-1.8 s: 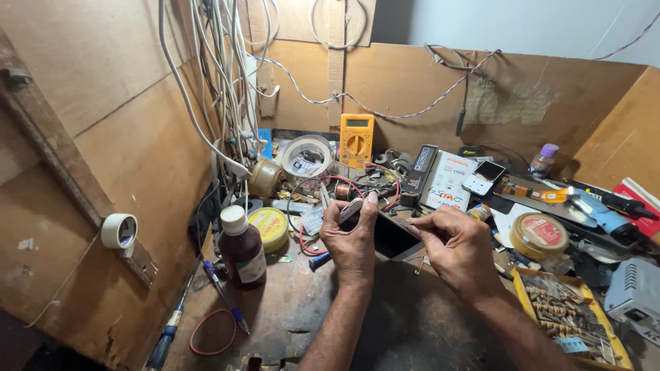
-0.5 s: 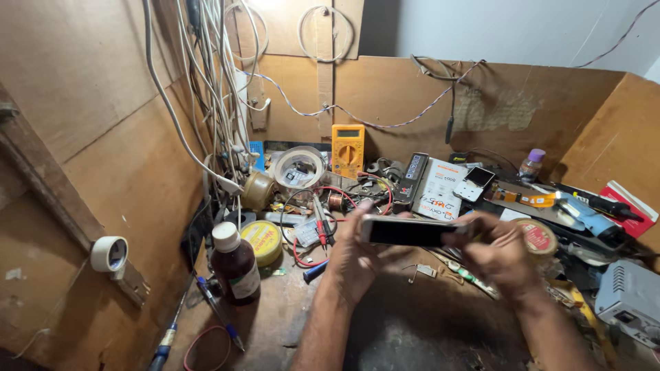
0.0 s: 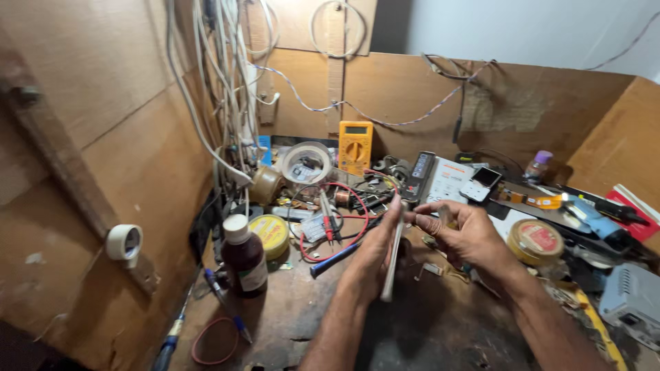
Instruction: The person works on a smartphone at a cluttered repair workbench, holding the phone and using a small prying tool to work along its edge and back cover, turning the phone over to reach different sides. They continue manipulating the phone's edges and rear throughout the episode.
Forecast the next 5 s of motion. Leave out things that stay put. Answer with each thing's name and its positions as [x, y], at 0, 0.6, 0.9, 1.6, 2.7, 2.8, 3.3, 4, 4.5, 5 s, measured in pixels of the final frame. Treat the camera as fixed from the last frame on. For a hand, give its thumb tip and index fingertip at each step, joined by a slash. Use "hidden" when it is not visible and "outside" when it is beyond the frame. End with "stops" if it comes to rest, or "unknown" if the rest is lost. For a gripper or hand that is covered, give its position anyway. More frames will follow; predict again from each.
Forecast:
gold smartphone: [394, 250] [389, 239] [382, 244] [391, 239] stops
small flat metal prying tool: [445, 215] [406, 221] [383, 222] [387, 214] [387, 209] [386, 210] [387, 215] [389, 222] [391, 225] [392, 228]
left hand: [396, 202]/[419, 225] [355, 196]/[385, 212] [351, 198]/[385, 213] [358, 196]/[386, 215] stops
right hand: [424, 220]/[417, 221] [399, 225]/[399, 227] [385, 227]/[380, 229] [390, 219]/[391, 219] [388, 213]/[390, 214] [388, 216]/[390, 217] [381, 222]/[381, 220] [391, 227]/[392, 234] [387, 233]/[389, 226] [393, 233]/[398, 238]

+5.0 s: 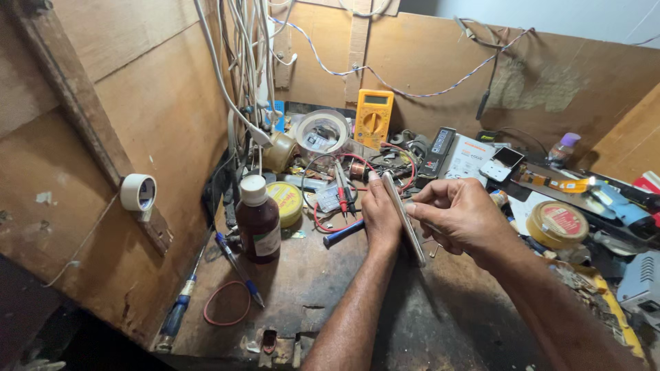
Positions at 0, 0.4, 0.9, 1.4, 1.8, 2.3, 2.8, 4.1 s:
gold smartphone: [404, 220] [404, 220] [404, 218] [404, 219] [403, 219] [405, 218] [403, 217] [394, 201]
small flat metal prying tool: [409, 202] [411, 204] [414, 207] [418, 218] [418, 222] [430, 228] [435, 252] [429, 229]
left hand: [373, 175]/[398, 195] [372, 176]/[398, 193] [372, 176]/[393, 198] [373, 176]/[398, 196] [371, 177]/[399, 194] [374, 175]/[394, 199] [372, 172]/[394, 189] [393, 165]/[385, 170]
right hand: [411, 207]/[414, 213] [406, 208]/[409, 203] [414, 211]/[413, 216] [417, 223]/[417, 227] [419, 229]/[419, 234] [422, 233]/[423, 227] [437, 259]/[435, 254] [407, 223]/[422, 224]

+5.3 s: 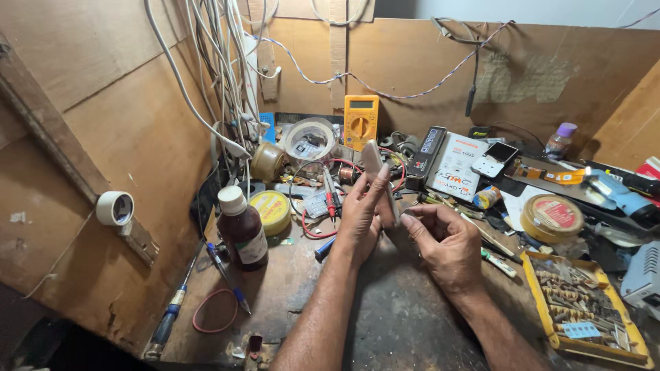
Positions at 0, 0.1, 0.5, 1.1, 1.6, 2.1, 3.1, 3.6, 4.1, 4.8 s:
gold smartphone: [381, 185] [382, 185] [380, 186] [383, 186] [380, 186] [383, 186] [387, 191] [394, 196] [407, 205] [412, 207]
small flat metal prying tool: [412, 216] [413, 216] [408, 222] [408, 224] [426, 209] [412, 215] [413, 212] [428, 216] [450, 192] [411, 174]
left hand: [380, 173]/[384, 176] [376, 174]/[384, 180] [373, 177]/[387, 188] [375, 175]/[391, 185] [375, 177]/[389, 185] [377, 174]/[389, 182] [387, 181]/[392, 185] [409, 193]/[398, 185] [420, 196]/[380, 167] [418, 202]/[392, 163]
right hand: [407, 220]/[408, 213] [408, 220]/[410, 213] [405, 226]/[405, 222] [405, 227]/[408, 222] [421, 214]/[420, 212] [409, 222]/[409, 213] [415, 221]/[413, 215] [427, 217]/[430, 213] [448, 200]/[448, 191] [414, 178]/[416, 169]

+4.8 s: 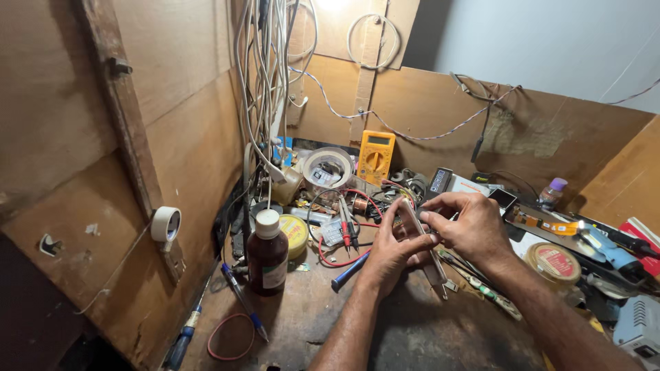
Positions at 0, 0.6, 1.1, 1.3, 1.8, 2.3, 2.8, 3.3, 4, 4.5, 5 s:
gold smartphone: [422, 243] [423, 245] [423, 246] [425, 245] [409, 233] [405, 227] [408, 215] [407, 217] [419, 266] [438, 212] [388, 224]
small flat metal prying tool: [424, 211] [426, 215] [444, 241] [450, 251] [467, 275] [477, 270] [448, 217] [436, 218] [480, 240] [512, 247] [447, 237]
left hand: [431, 240]/[403, 198] [434, 243]/[411, 200] [429, 243]/[406, 205] [434, 243]/[410, 200] [424, 229]/[396, 196] [429, 224]/[386, 186] [440, 232]/[394, 178] [437, 237]/[397, 185] [424, 224]/[459, 243] [390, 205]/[422, 218] [374, 204]/[383, 201]
right hand: [427, 215]/[428, 207] [428, 218]/[430, 212] [419, 222]/[424, 218] [421, 218]/[426, 214] [452, 285]/[458, 275] [458, 276]/[469, 265] [453, 214]/[447, 208] [437, 223]/[434, 216] [449, 240]/[447, 240] [471, 229]/[479, 234] [473, 226]/[435, 225]

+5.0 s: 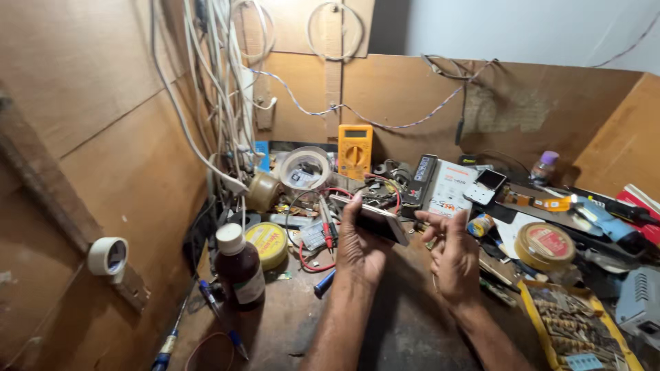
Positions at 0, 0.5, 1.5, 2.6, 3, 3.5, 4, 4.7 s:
small flat metal prying tool: [433, 227] [414, 235] [415, 236] [417, 241] [417, 241] [428, 236] [420, 241] [411, 241]
left hand: [356, 200]/[367, 195] [353, 201]/[363, 196] [372, 209]/[345, 193] [377, 208]/[348, 200] [385, 206]/[344, 192] [388, 210]/[356, 202] stops
right hand: [458, 213]/[420, 216] [412, 236]/[408, 230] [414, 238]/[416, 230] [414, 244]/[415, 235] [415, 246]/[417, 234] [426, 238]/[429, 230] [414, 244]/[414, 233] [412, 248]/[414, 235]

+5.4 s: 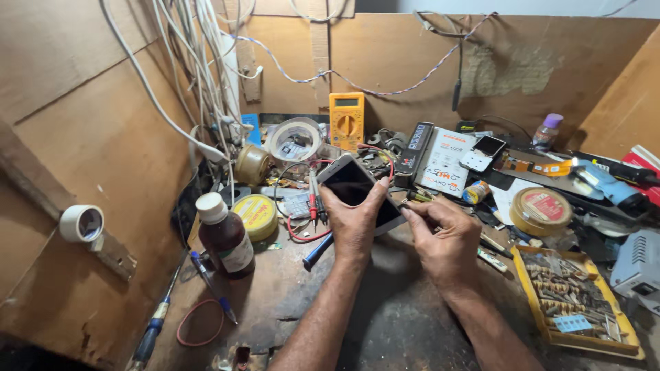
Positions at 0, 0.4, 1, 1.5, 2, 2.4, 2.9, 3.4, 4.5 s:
gold smartphone: [361, 195] [358, 197] [356, 195] [355, 193] [366, 196] [364, 187] [351, 198] [348, 202] [351, 206]
small flat metal prying tool: [406, 207] [413, 199] [406, 206] [414, 203] [422, 198] [408, 201] [369, 210] [375, 220] [367, 224]
left hand: [384, 180]/[344, 170] [367, 178]/[348, 177] [362, 180]/[342, 169] [342, 173]/[350, 183] [341, 177]/[364, 171] [347, 169]/[358, 169] [332, 164]/[362, 176] [321, 165]/[360, 181] [335, 163]/[367, 180]
right hand: [406, 209]/[409, 203] [416, 204]/[417, 199] [408, 210]/[410, 203] [416, 204]/[416, 207] [425, 201]/[424, 206] [409, 209]/[409, 207] [373, 213]/[371, 205] [374, 225]/[374, 214] [368, 231]/[362, 221]

